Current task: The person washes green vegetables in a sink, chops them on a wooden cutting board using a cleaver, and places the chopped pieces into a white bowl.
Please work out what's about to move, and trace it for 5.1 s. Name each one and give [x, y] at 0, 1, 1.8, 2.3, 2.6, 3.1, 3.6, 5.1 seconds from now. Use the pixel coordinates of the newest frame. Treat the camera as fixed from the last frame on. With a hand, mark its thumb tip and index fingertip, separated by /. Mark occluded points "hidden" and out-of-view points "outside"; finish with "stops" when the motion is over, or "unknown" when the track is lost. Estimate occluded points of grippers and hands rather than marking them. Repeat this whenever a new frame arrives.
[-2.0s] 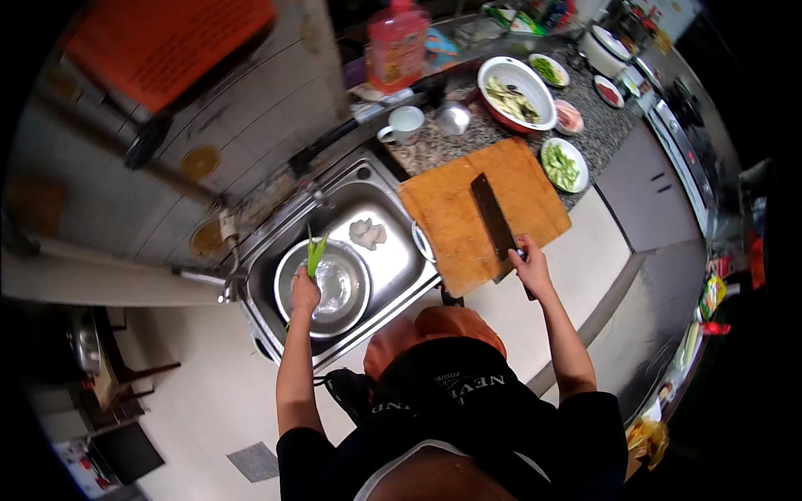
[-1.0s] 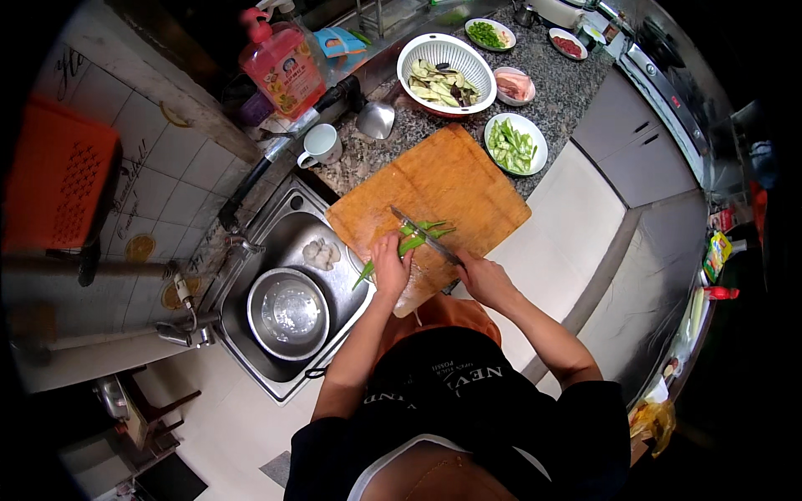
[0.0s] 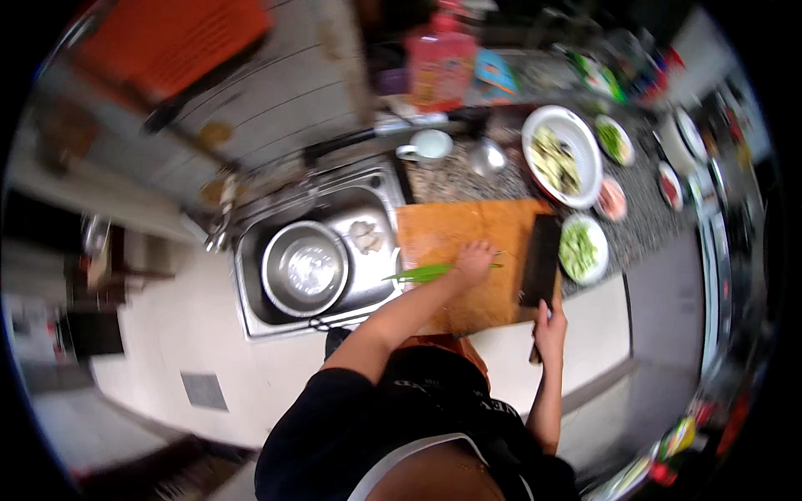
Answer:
cleaver with dark blade: [540, 269] [495, 258] [487, 247] [488, 258] stops
bunch of green pepper stem ends: [486, 259] [257, 315] [260, 293] stops
single thin green pepper stem: hidden hidden [239, 296] [239, 296] [239, 296] [239, 296] [239, 296] [268, 323]
left hand: [485, 265]/[489, 251] [230, 318]/[241, 315] [294, 402]/[302, 404] [312, 449]/[321, 450] [290, 453]/[300, 455] [255, 403]/[264, 405] [262, 384]/[270, 386] [233, 423]/[239, 424]
right hand: [542, 302]/[542, 304] [515, 278]/[520, 288] [496, 283]/[505, 264] [369, 271]/[364, 250] [227, 313]/[215, 301] [236, 315]/[235, 312] [257, 297]/[257, 295] [279, 327]/[287, 323]

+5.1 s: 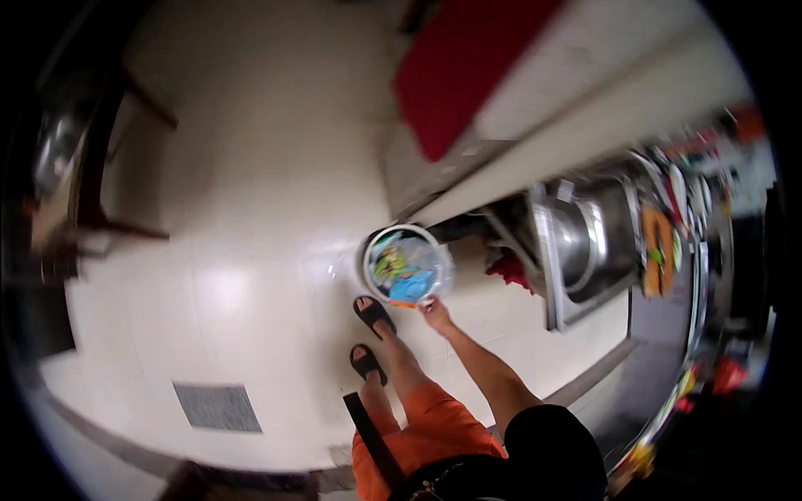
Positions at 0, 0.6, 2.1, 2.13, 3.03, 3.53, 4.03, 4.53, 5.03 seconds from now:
single thin green pepper stem: [422, 304] [487, 344] hidden hidden hidden hidden hidden hidden hidden
left hand: [342, 458]/[347, 455] [471, 335]/[470, 332] [646, 252]/[647, 247] [648, 254]/[649, 249] stops
right hand: [418, 308]/[428, 302] [504, 410]/[503, 410] [663, 280]/[660, 274] [665, 280]/[661, 276] [669, 278]/[667, 278] [669, 276]/[666, 273] [668, 278]/[665, 276] [666, 271]/[663, 269] [669, 269]/[665, 266]

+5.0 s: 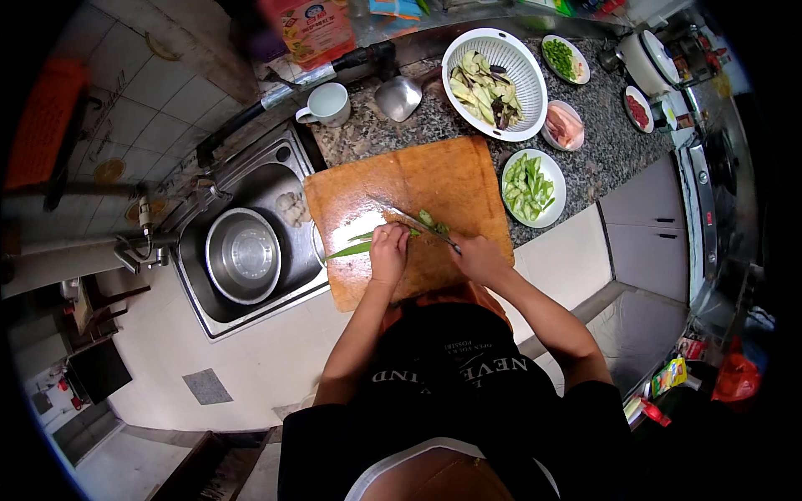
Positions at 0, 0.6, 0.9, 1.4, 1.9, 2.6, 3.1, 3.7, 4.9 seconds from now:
cleaver with dark blade: [416, 223] [412, 226] [417, 235] [420, 237] [410, 237] [399, 227] [396, 224] [383, 224] [412, 244]
left hand: [406, 234]/[405, 232] [394, 234]/[393, 233] [395, 235]/[393, 233] [382, 234]/[381, 233] [382, 233]/[380, 232] [376, 233]/[375, 234] [370, 232]/[369, 229] [367, 230]/[366, 229] [384, 247]/[383, 243]
right hand: [453, 251]/[454, 244] [450, 252]/[452, 246] [454, 258]/[456, 251] [454, 260]/[455, 253] [446, 261]/[449, 253] [435, 256]/[437, 248] [429, 252]/[431, 244] [418, 247]/[422, 242] [447, 272]/[451, 266]

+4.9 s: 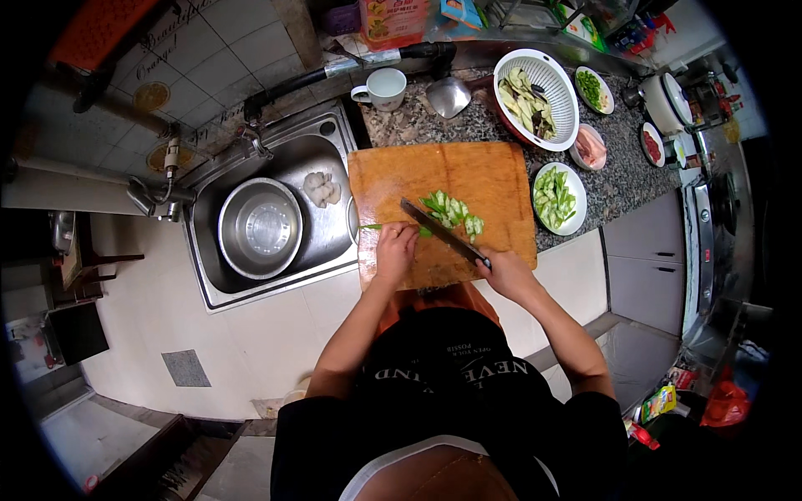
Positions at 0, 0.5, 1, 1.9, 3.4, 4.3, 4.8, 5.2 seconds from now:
cleaver with dark blade: [446, 233] [444, 236] [447, 227] [425, 217] [393, 217] [453, 225] [467, 236] [479, 241]
bunch of long green peppers: [419, 227] [422, 223] [427, 225] [440, 215] [452, 211] stops
left hand: [415, 235]/[416, 230] [418, 235]/[417, 231] [411, 233]/[411, 228] [408, 231]/[407, 228] [389, 231]/[390, 230] [389, 223]/[389, 217] [475, 288]/[491, 238] [467, 277]/[482, 227]
right hand: [478, 263]/[481, 259] [476, 265]/[479, 261] [475, 257]/[478, 253] [457, 243]/[459, 239] [429, 242]/[432, 236] [485, 264]/[485, 253] [494, 268]/[496, 259] [516, 266]/[515, 262]

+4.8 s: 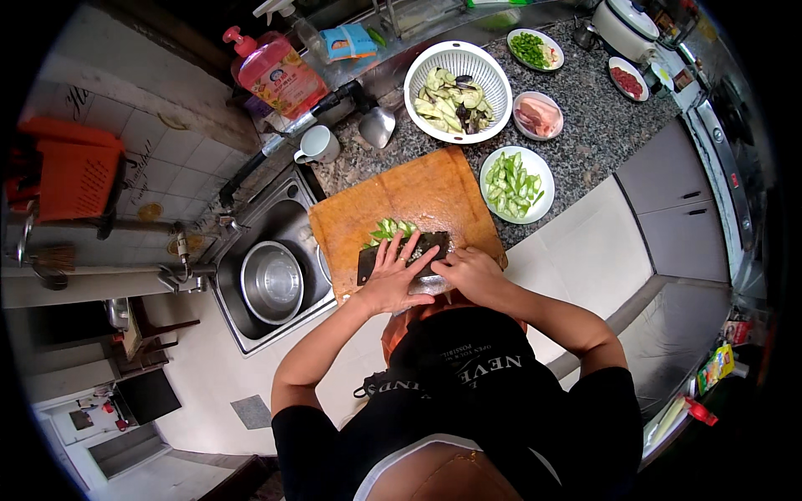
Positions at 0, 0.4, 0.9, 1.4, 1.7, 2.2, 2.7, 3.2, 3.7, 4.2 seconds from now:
cleaver with dark blade: [411, 256] [427, 256] [425, 257] [439, 252] [464, 239] [419, 251] [426, 257] [540, 213] [560, 208] [562, 205]
bunch of long green peppers: [395, 233] [395, 233] [395, 233] [395, 233] [395, 233] [397, 233] [408, 226] [528, 180] [516, 181] [515, 182]
left hand: [433, 302]/[438, 251] [430, 292]/[434, 241] [448, 286]/[448, 229] [372, 271]/[364, 244] [376, 249]/[360, 235] [412, 236]/[385, 219] [422, 230]/[399, 212] [537, 186]/[530, 166] [526, 186]/[524, 171] [518, 188]/[519, 173]
right hand: [448, 279]/[446, 270] [468, 273]/[465, 269] [461, 278]/[459, 274] [483, 278]/[486, 267] [482, 272]/[484, 276] [438, 279]/[440, 285] [440, 282]/[442, 286] [539, 248]/[536, 249] [566, 244]/[563, 246] [568, 245]/[566, 248]

